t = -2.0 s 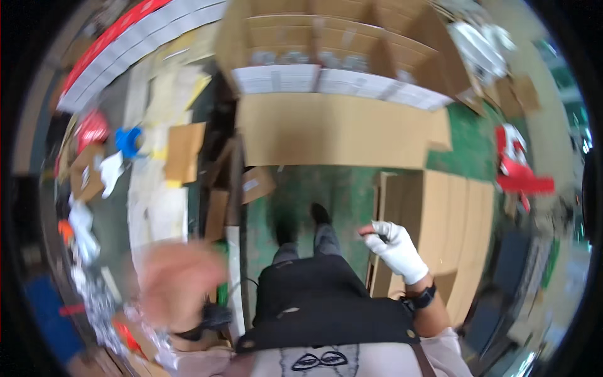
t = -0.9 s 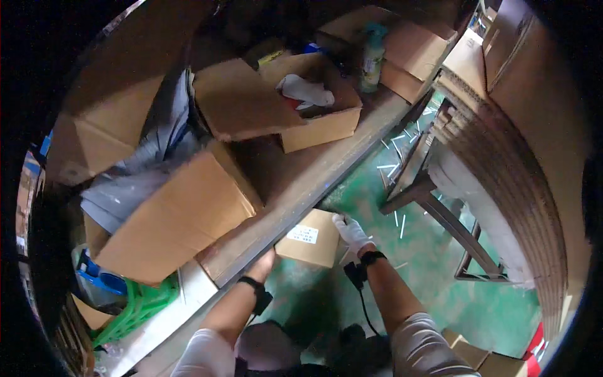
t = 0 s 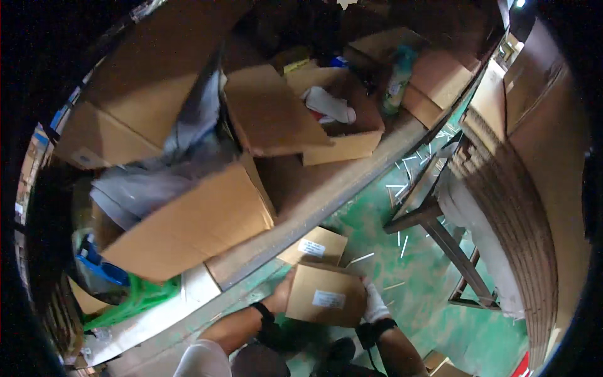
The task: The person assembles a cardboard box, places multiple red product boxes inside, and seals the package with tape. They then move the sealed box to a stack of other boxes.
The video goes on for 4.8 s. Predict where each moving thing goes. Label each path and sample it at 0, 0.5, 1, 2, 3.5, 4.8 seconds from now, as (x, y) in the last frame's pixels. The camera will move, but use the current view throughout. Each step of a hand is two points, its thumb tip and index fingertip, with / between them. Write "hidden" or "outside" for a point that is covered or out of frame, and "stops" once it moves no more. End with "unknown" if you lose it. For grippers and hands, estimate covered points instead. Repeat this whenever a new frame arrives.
small brown cardboard box with white label: (326, 295) outside hidden hidden hidden hidden
small brown cardboard box with white label: (315, 248) (315, 248) (315, 248) (315, 248) (324, 336) hidden
left hand: (295, 269)/(312, 274) outside unknown
right hand: (367, 277)/(354, 276) outside unknown

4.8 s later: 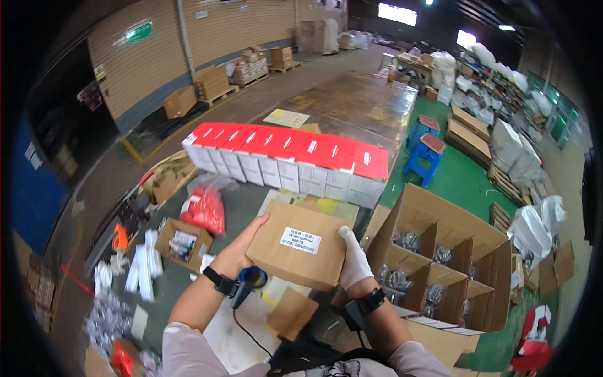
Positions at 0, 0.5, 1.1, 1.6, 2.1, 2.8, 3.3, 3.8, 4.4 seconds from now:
small brown cardboard box with white label: (298, 245) (307, 228) outside outside outside outside outside outside (124, 185)
left hand: (268, 217)/(285, 225) (263, 240)/(268, 207) outside/(378, 366) outside outside outside outside outside (143, 235)/(150, 234)
right hand: (343, 230)/(331, 230) (366, 241)/(359, 213) outside outside outside outside outside (421, 367)/(407, 373) outside

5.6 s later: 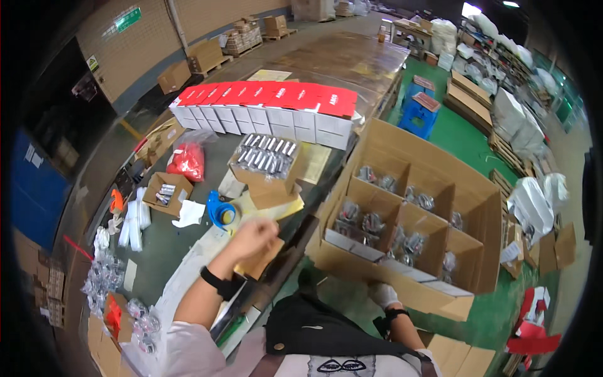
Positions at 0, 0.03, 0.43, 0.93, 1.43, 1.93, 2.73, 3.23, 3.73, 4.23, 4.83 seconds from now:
bunch of plastic-wrapped metal parts: hidden hidden hidden (270, 151) (272, 149) (324, 79) (503, 195) (483, 265) (438, 261) (438, 255) (445, 263)
left hand: (277, 233)/(277, 235) (271, 216)/(269, 218) (279, 177)/(254, 164) (237, 209)/(229, 198) (270, 177)/(255, 168) (279, 182)/(260, 174) (267, 176)/(262, 165) (246, 164)/(240, 151) (247, 142)/(229, 134) (396, 254)/(398, 239) (391, 254)/(395, 244)
right hand: (366, 291)/(369, 286) (364, 293)/(368, 288) (351, 217)/(353, 217) (285, 151)/(269, 150) (283, 157)/(275, 154) (323, 99)/(316, 92) (501, 206)/(495, 190) (478, 262)/(481, 256) (421, 253)/(421, 253) (437, 256)/(435, 257) (445, 262)/(443, 264)

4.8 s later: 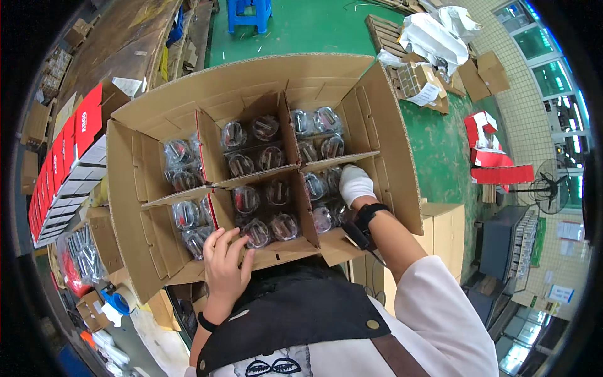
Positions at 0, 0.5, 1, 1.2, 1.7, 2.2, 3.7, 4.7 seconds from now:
red and white ARCO product box: (181, 234) (181, 234) (181, 234) (181, 234) (181, 234) (181, 234) (196, 226) (191, 228)
left hand: (249, 252)/(244, 239) (248, 244)/(246, 235) (249, 246)/(247, 239) (251, 245)/(249, 238) (220, 269)/(218, 261) (218, 289)/(202, 279) (231, 235)/(228, 222) (223, 243)/(207, 219)
right hand: (347, 177)/(346, 177) (325, 216)/(332, 215) (332, 207)/(337, 211) (360, 214)/(359, 216) (355, 211)/(364, 211) (355, 209)/(359, 205) (196, 212)/(193, 201) (208, 244)/(218, 216)

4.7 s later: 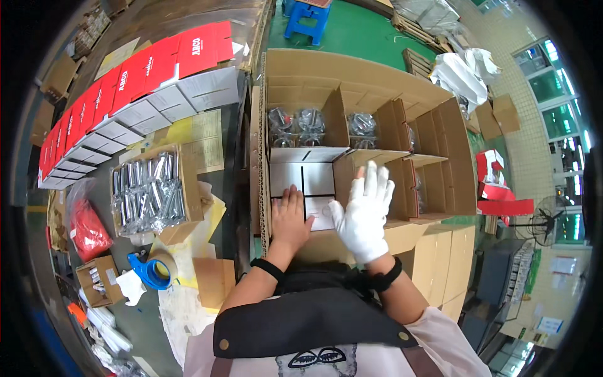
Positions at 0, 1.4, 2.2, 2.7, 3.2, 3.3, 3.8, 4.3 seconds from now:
red and white ARCO product box: (391, 188) (391, 188) (384, 192) (371, 189) (372, 189) (376, 189) (376, 191) (361, 185)
left hand: (310, 218)/(299, 191) (299, 192)/(278, 175) (370, 211)/(367, 201) (353, 205)/(351, 189) (365, 203)/(361, 193) (367, 203)/(363, 193) (369, 203)/(360, 198) (360, 210)/(354, 196)
right hand: (328, 205)/(349, 179) (302, 192)/(295, 189) (368, 178)/(366, 174) (371, 190)/(375, 168) (386, 166)/(386, 160) (386, 165)/(386, 162) (372, 164)/(370, 165) (364, 167)/(362, 163)

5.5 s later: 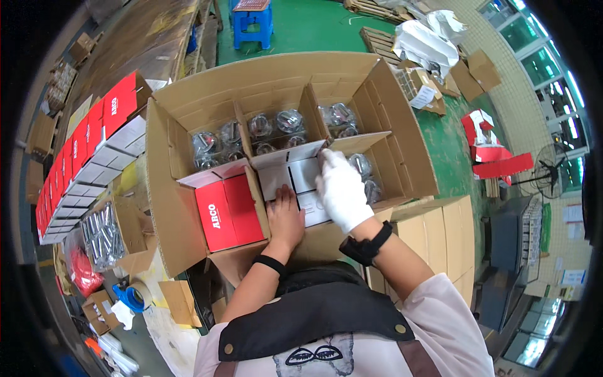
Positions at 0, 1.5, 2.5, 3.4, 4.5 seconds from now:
red and white ARCO product box: (370, 174) (370, 174) (364, 173) stops
left hand: (302, 213)/(291, 191) (264, 203)/(252, 194) (371, 204)/(367, 191) (351, 208)/(344, 198) (355, 192)/(345, 177)
right hand: (320, 181)/(327, 160) (262, 193)/(261, 197) (367, 167)/(366, 168) (356, 160)/(352, 154) (380, 159)/(382, 151)

